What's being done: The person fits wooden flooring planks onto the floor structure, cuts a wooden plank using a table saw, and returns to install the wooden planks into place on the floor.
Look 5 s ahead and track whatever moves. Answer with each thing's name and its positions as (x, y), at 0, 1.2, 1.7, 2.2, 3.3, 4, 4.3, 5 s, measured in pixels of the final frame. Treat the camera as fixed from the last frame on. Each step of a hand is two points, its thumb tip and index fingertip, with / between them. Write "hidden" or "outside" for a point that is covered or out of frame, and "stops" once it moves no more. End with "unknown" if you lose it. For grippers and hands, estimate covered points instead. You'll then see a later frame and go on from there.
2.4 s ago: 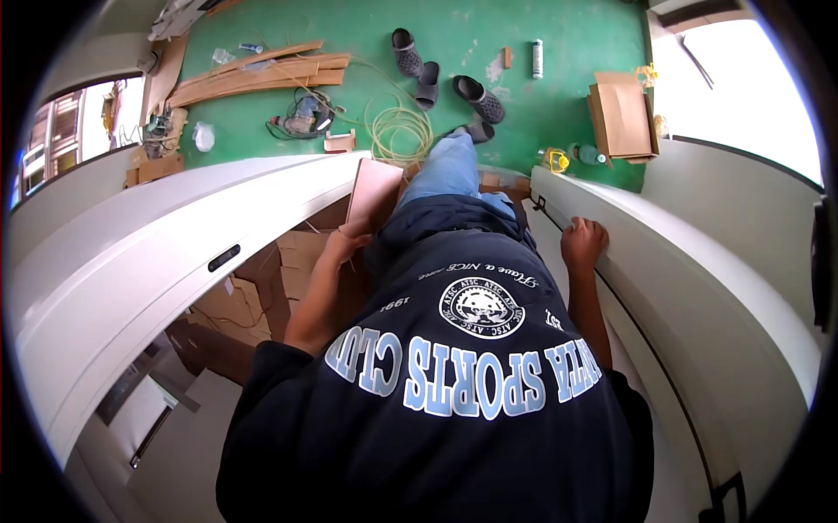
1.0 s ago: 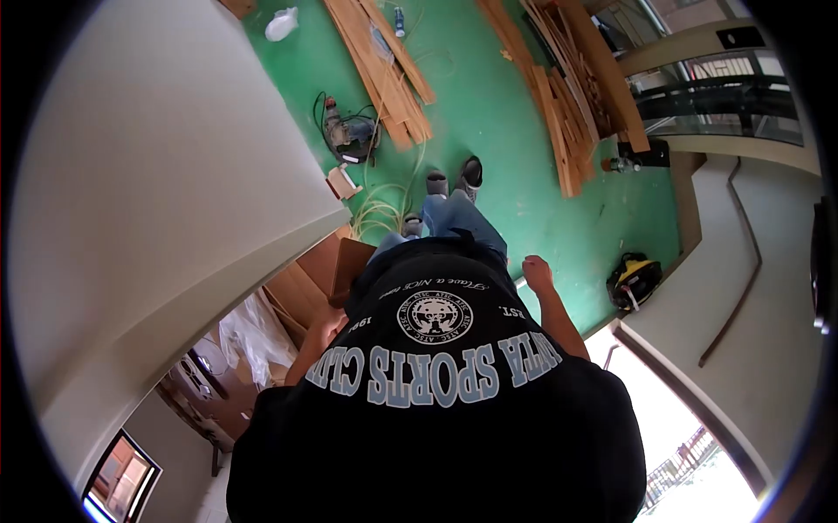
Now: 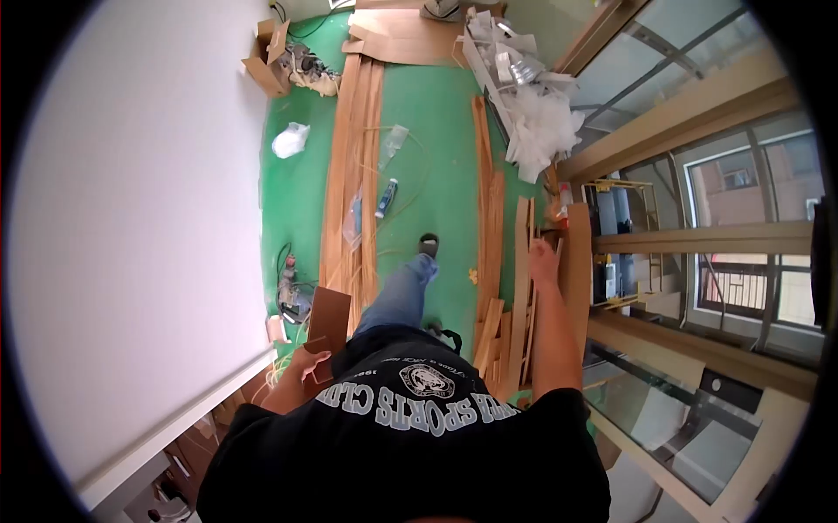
long brown flooring plank: (326, 333) hidden outside outside outside outside outside outside
small square brown plank piece: (318, 353) hidden outside outside outside outside outside outside
right hand: (533, 251)/(532, 248) outside outside outside outside outside outside outside

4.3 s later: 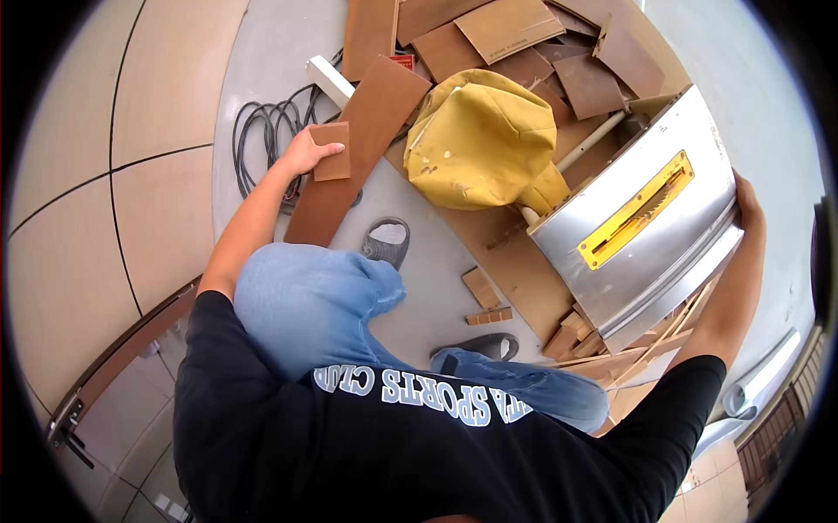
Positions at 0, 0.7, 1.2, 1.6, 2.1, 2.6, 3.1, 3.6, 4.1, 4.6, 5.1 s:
long brown flooring plank: (346, 154) (418, 137) stops
small square brown plank piece: (330, 150) (457, 61) (670, 101) (677, 119) (676, 124) (679, 140) (674, 140) (671, 148) stops
left hand: (338, 145)/(328, 133) (453, 45)/(473, 43) (700, 85)/(687, 78) (701, 128)/(704, 88) (699, 138)/(677, 78) (699, 145)/(686, 90) (694, 142)/(678, 87) stops
right hand: (726, 163)/(713, 171) (743, 212)/(751, 217) (702, 258)/(706, 262) (713, 264)/(716, 262) (709, 264)/(718, 261) (709, 260)/(724, 257) (705, 261)/(720, 256) (708, 261)/(723, 257) (705, 257)/(710, 260) (701, 257)/(712, 256) (708, 259)/(711, 261)

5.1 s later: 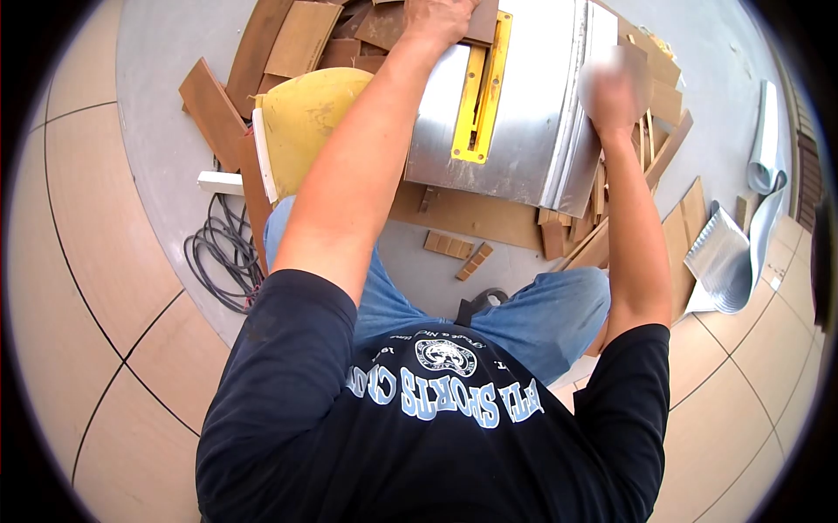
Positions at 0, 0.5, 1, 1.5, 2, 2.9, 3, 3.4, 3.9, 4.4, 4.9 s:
small square brown plank piece: (470, 16) (472, 12) (471, 12) (471, 15) (471, 19) (470, 25) (470, 26) (468, 31) (466, 36) (465, 40) (463, 45)
left hand: outside outside outside outside outside (480, 2)/outside (480, 4)/outside (478, 8)/outside (477, 15)/outside (475, 24)/outside (474, 32)/outside

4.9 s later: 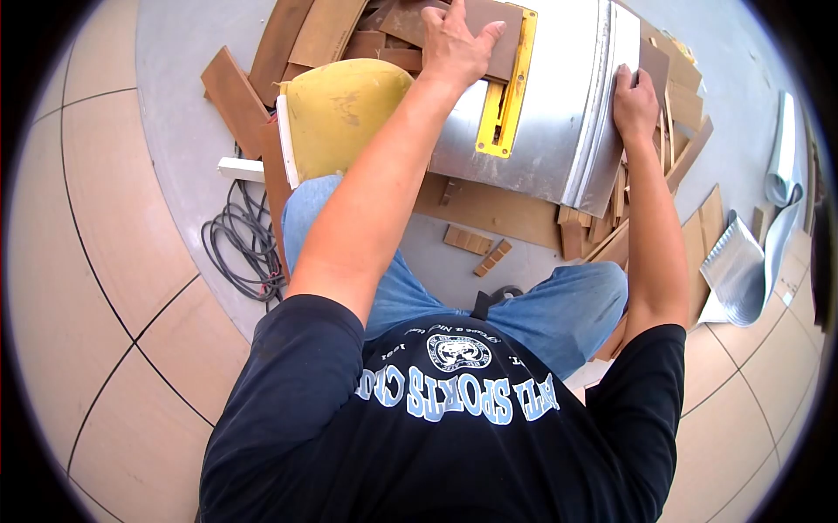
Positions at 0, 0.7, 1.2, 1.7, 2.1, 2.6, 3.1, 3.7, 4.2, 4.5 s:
small square brown plank piece: (488, 41) (488, 49) (486, 55) (485, 62) (485, 66) (484, 70) (481, 73) stops
left hand: (500, 28)/outside (499, 39)/(455, 4) (496, 47)/(454, 10) (496, 54)/(451, 16) (495, 58)/(452, 19) (495, 63)/(452, 26) (497, 67)/(449, 30) (496, 68)/(451, 30) (493, 66)/(444, 33) (493, 70)/(445, 36)

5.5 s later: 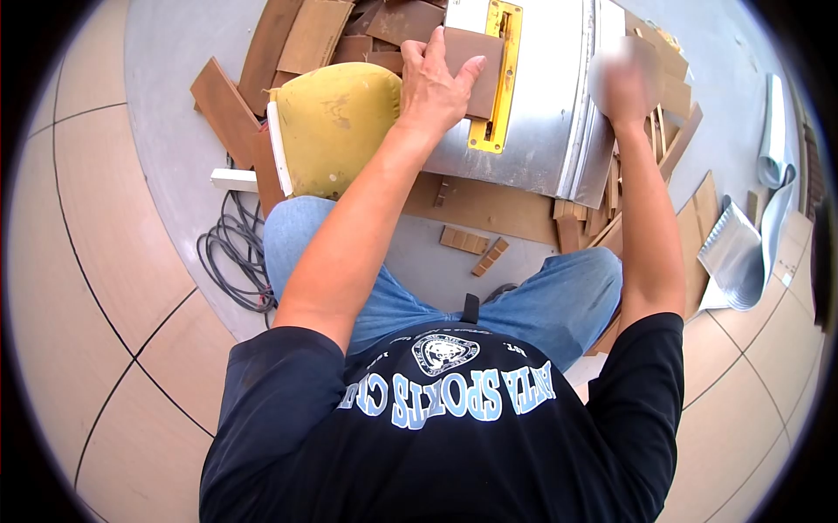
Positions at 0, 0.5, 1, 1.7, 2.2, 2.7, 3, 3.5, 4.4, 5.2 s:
long brown flooring plank: (268, 183) (268, 183) (268, 183) (98, 208) (275, 10) outside outside outside stops
small square brown plank piece: (469, 73) (290, 30) (233, 252) (249, 249) stops
left hand: (483, 64)/(435, 31) (282, 31)/(262, 31) (249, 235)/(235, 240) (75, 252)/(77, 226) (207, 39)/(217, 31) (297, 8)/(300, 2) stops
right hand: (612, 56)/(619, 54) (612, 65)/(622, 57) (621, 59)/(627, 63) (447, 209)/(447, 179) (352, 30)/outside (424, 15)/outside unknown

